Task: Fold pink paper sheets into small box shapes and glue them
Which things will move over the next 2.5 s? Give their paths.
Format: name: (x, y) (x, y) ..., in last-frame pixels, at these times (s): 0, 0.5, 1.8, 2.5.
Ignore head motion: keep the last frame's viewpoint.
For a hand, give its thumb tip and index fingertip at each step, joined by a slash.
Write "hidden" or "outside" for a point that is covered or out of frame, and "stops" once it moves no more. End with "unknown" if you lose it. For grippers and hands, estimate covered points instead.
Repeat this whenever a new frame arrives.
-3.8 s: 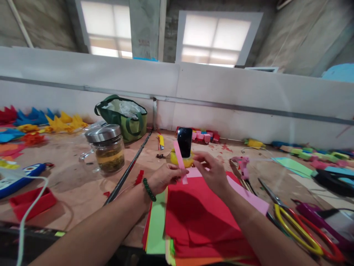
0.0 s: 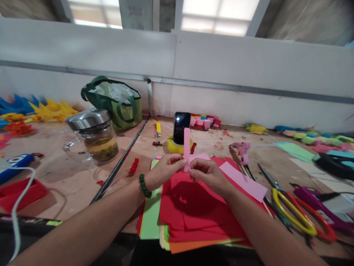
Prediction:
narrow folded pink paper strip: (187, 149) (181, 149) outside outside
left hand: (190, 159)/(185, 169) (187, 161)/(185, 165) outside outside
right hand: (188, 170)/(190, 173) (189, 170)/(190, 170) outside outside

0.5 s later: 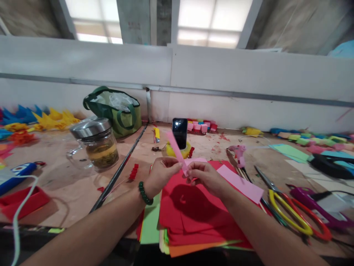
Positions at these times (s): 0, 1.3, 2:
narrow folded pink paper strip: (178, 154) outside outside
left hand: (184, 165)/(182, 169) outside outside
right hand: (186, 173)/(188, 174) outside outside

